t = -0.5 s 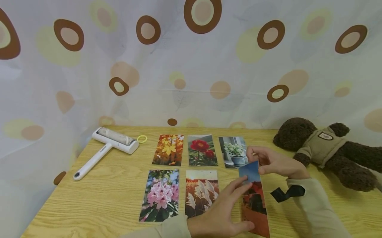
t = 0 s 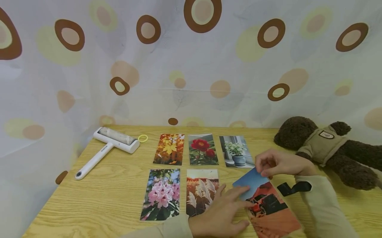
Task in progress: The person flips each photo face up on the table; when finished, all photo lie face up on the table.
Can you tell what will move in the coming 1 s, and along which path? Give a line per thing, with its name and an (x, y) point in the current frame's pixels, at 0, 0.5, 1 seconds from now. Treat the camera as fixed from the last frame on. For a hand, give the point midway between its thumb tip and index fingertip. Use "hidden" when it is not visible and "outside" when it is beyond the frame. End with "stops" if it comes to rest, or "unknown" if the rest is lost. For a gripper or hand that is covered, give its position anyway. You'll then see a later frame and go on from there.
photo of a red vehicle in the desert: (266, 204) (257, 200) (252, 197)

